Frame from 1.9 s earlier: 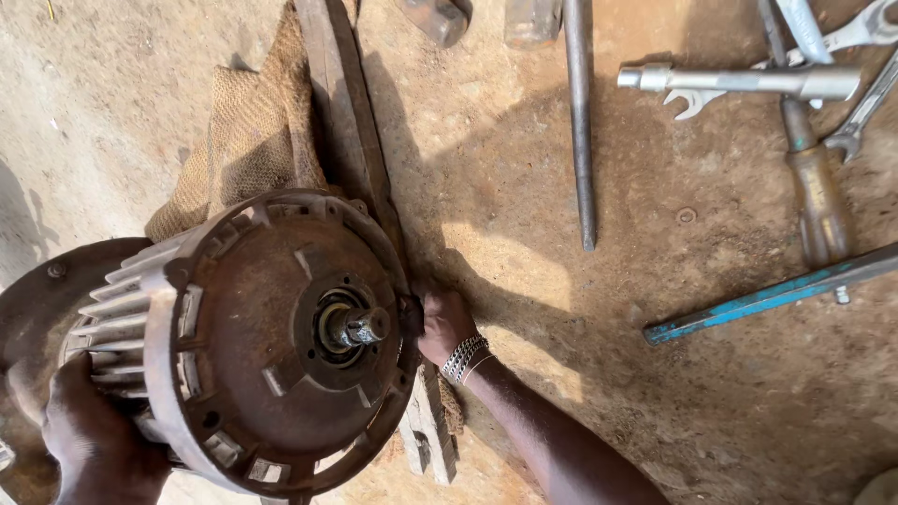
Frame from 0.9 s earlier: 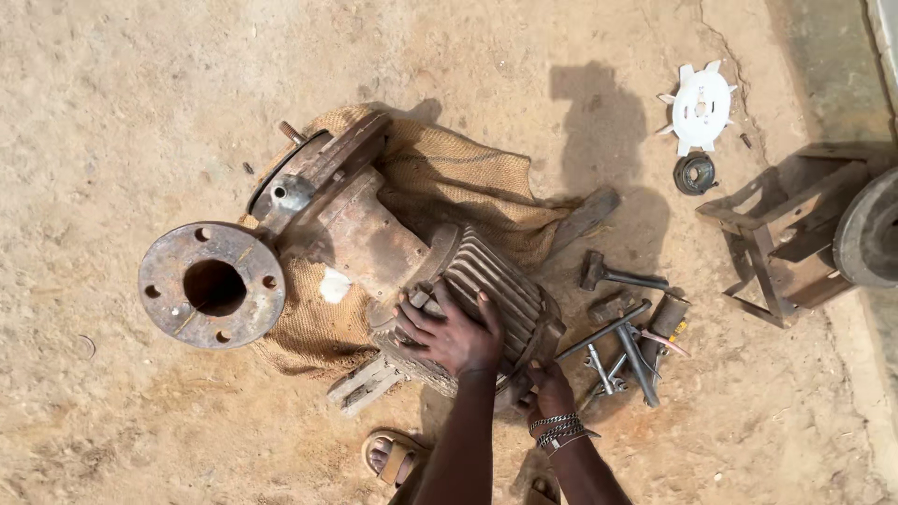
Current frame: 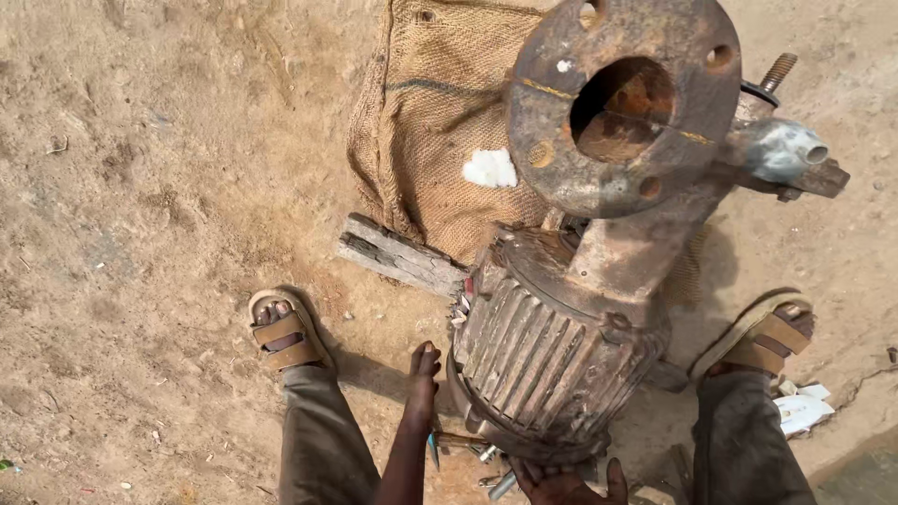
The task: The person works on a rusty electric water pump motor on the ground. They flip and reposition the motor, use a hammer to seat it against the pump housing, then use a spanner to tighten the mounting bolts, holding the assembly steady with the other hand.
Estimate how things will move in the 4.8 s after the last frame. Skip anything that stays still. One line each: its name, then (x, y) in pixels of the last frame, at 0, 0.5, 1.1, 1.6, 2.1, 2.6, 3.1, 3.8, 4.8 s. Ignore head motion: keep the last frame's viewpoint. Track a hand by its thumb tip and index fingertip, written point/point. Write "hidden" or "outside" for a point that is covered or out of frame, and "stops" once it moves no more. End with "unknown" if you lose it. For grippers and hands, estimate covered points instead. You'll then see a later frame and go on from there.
rusty electric pump motor: (596, 288) (639, 313) (687, 311) (661, 315) (520, 299) (486, 268) (423, 233) (499, 246) (526, 246)
round rusty motor end cover: (519, 442) (515, 445) (584, 460) (609, 465) (538, 481) (536, 462) (495, 431) (546, 425) (559, 422)
small sledgehammer with metal handle: hidden hidden hidden hidden hidden hidden (559, 406) (661, 356) (667, 319)
left hand: (428, 342)/(435, 332) (462, 344)/(502, 329) (498, 297)/(538, 296) (509, 363)/(534, 356) (475, 359)/(495, 358) (453, 396)/(471, 386) (406, 391)/(420, 384) (465, 398)/(448, 390) (470, 388)/(454, 370)
right hand: (590, 423)/(574, 418) (683, 351)/(663, 345) (767, 303)/(741, 294) (683, 459)/(661, 448) (636, 384)/(617, 370) (586, 411)/(597, 407) (557, 408)/(582, 405) (671, 387)/(697, 337) (679, 330)/(701, 276)

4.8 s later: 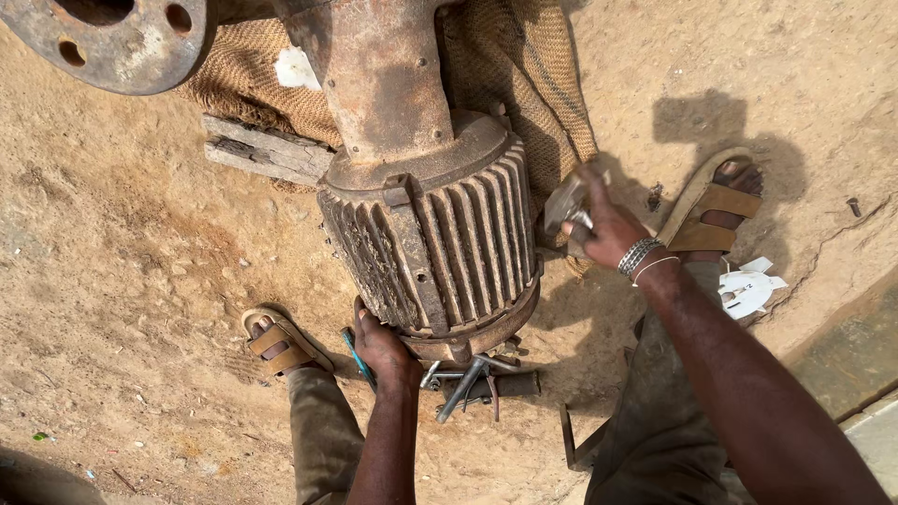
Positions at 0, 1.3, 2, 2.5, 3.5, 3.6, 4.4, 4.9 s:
rusty electric pump motor: (407, 161) (439, 152) (460, 134) (497, 116) (460, 89) (459, 89) (443, 98) (458, 95)
round rusty motor end cover: (470, 337) (476, 331) (473, 320) (499, 307) (491, 283) (493, 285) (475, 283) (477, 284)
small sledgehammer with metal handle: (575, 213) (599, 351) (619, 334) (599, 356) (515, 241) (496, 245) (472, 296) (500, 315)
left hand: (364, 314)/(356, 300) (368, 277)/(384, 295) (457, 332)/(427, 329) (426, 296)/(443, 293) (461, 274)/(473, 283) (459, 274)/(473, 283) (454, 274)/(466, 287) (456, 281)/(465, 280)
right hand: (568, 218)/(583, 153) (603, 366)/(579, 315) (604, 321)/(636, 281) (598, 365)/(621, 292) (499, 256)/(495, 171) (483, 263)/(462, 177) (482, 300)/(425, 238) (496, 327)/(481, 251)

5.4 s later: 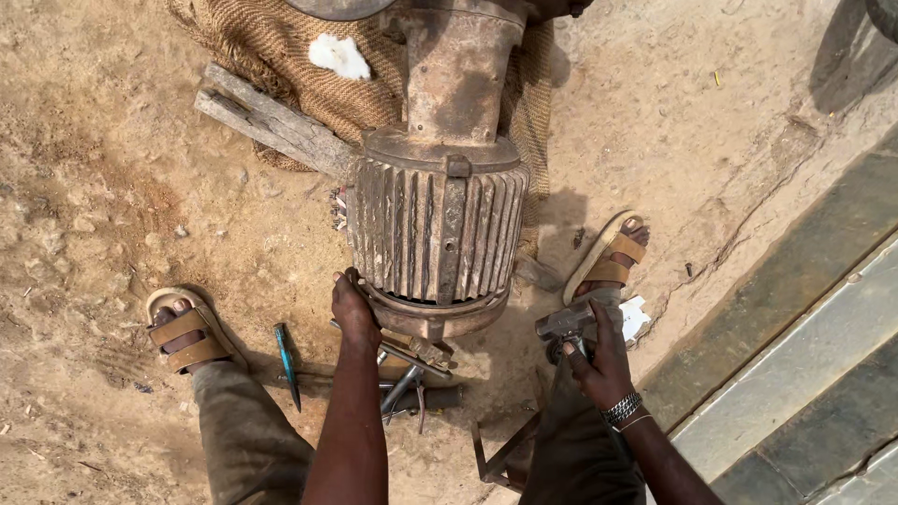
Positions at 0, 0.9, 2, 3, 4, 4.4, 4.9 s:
rusty electric pump motor: (449, 147) (440, 158) (473, 137) (483, 132) (476, 106) (458, 113) (482, 118)
round rusty motor end cover: (432, 318) (429, 317) (444, 305) (460, 302) (456, 287) (448, 290) (457, 293)
small sledgehammer with metal handle: (572, 341) (532, 285) (568, 277) (569, 275) (512, 240) (489, 230) (548, 300)
left hand: (336, 276)/(354, 270) (348, 289)/(353, 280) (428, 310)/(423, 304) (398, 291)/(416, 298) (420, 274)/(437, 268) (419, 276)/(434, 278) (376, 266)/(391, 273)
right hand: (564, 345)/(590, 300) (535, 297)/(539, 238) (545, 292)/(579, 232) (541, 291)/(575, 225) (458, 273)/(460, 200) (448, 261)/(408, 185) (512, 347)/(527, 257)

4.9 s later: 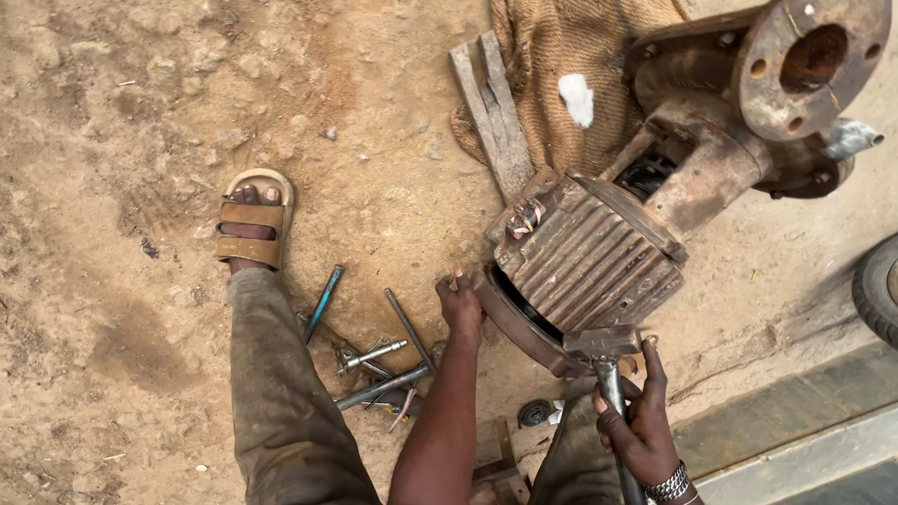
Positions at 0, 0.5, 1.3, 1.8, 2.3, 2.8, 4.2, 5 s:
rusty electric pump motor: (638, 210) (596, 218) (555, 182) (525, 150) (542, 147) (631, 218) stops
round rusty motor end cover: (522, 328) (489, 337) (445, 325) (394, 302) (406, 298) (488, 335) (425, 333) (397, 327)
small sledgehammer with metal handle: (609, 376) (623, 447) (565, 373) (541, 286) (583, 313) (604, 315) stops
weathered wooden plank: (501, 133) (501, 133) (501, 133) (501, 133) (501, 133) (500, 311) (527, 128) (527, 128)
left hand: (466, 266)/(462, 277) (451, 295)/(433, 274) (411, 289)/(399, 270) (372, 270)/(370, 252) (401, 262)/(389, 246) (499, 349)/(459, 321) (397, 319)/(410, 326) (363, 273)/(368, 287)
right hand: (599, 404)/(646, 339) (607, 462)/(636, 436) (525, 371)/(536, 359) (505, 276)/(517, 264) (539, 312)/(555, 310) (502, 321)/(487, 331) (450, 310)/(451, 303) (519, 347)/(518, 354)

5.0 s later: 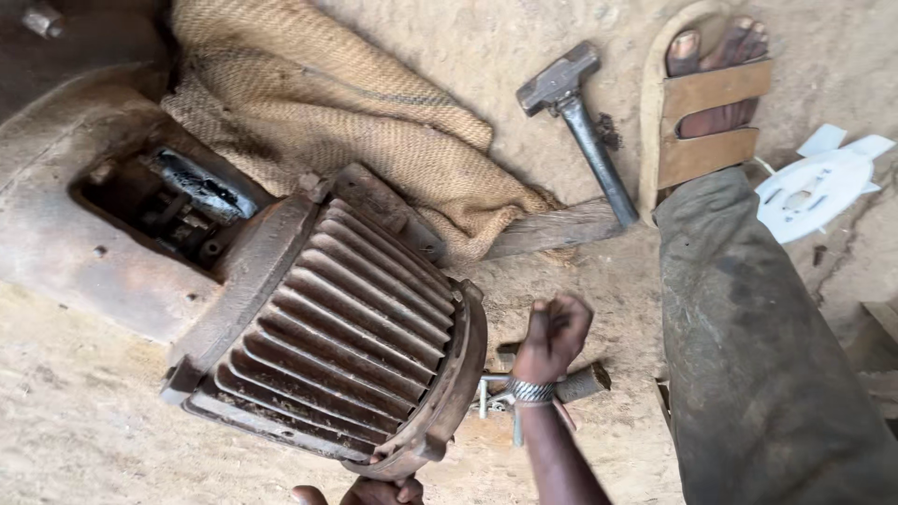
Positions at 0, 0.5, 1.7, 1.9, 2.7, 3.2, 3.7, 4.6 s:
rusty electric pump motor: (239, 288) (239, 288) (239, 288) (239, 288) (239, 288) (231, 271) (246, 255) (229, 268)
round rusty motor end cover: (446, 393) (458, 391) (451, 398) (434, 412) (362, 487) (418, 452) (590, 408) outside
small sledgehammer with metal handle: (578, 119) (581, 101) (535, 282) (552, 239) (489, 35) stops
left hand: (328, 460)/(379, 417) (341, 419)/(361, 383) (406, 412)/(392, 394) (421, 417)/(405, 400) (471, 405)/(438, 397) (334, 269)/(267, 242) (253, 304)/(205, 282) (230, 331)/(151, 324)
right hand: (541, 294)/(558, 290) (591, 137)/(612, 70) (539, 260)/(553, 243) (564, 235)/(575, 208) (560, 322)/(576, 323) (519, 327)/(541, 330) (558, 367)/(575, 367) (870, 127)/(795, 132)

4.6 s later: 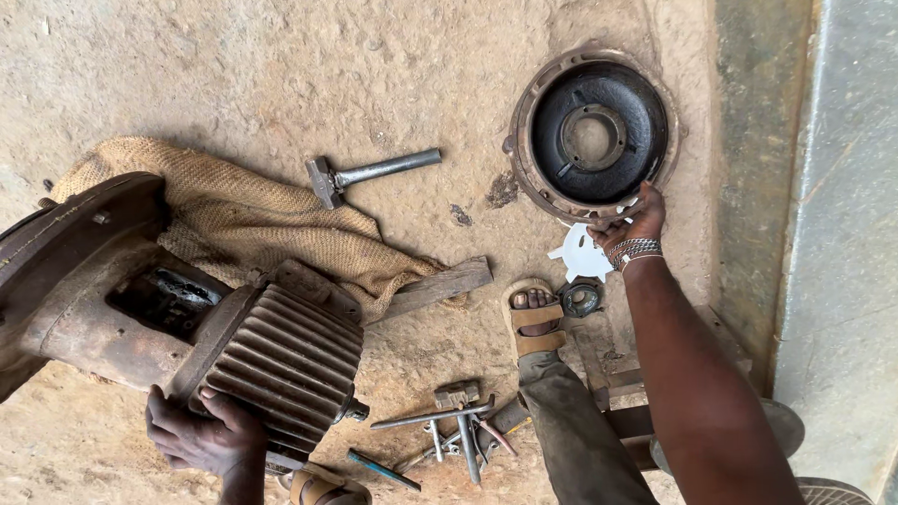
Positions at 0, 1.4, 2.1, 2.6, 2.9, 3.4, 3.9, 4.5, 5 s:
rusty electric pump motor: (203, 344) (203, 328) (157, 309) (188, 316) (215, 334) (232, 316) (245, 337) (192, 307) (204, 352)
round rusty motor end cover: (592, 137) hidden hidden hidden hidden (558, 167) stops
steel spanner: hidden (445, 456) (445, 456) (445, 456) (445, 456) (445, 456) (445, 456) (463, 441) (437, 472)
silver socket wrench tube: (436, 440) (436, 440) (436, 440) (436, 440) (436, 440) (436, 440) (424, 432) (407, 436) (407, 436)
left hand: (203, 384)/(147, 390) (228, 348)/(184, 337) (175, 320)/(99, 321) (195, 329)/(139, 289) (231, 344)/(149, 302) (221, 315)/(166, 289) (231, 334)/(193, 310) (245, 295)/(158, 271) (306, 363)/(224, 316)
right hand: (646, 186)/(618, 192) (409, 482)/(417, 461) (299, 349)/(311, 333) (286, 333)/(303, 318) (309, 395)/(318, 352) (388, 397)/(405, 396) (426, 403)/(437, 398) (468, 399)/(481, 400) (450, 440)/(466, 435)

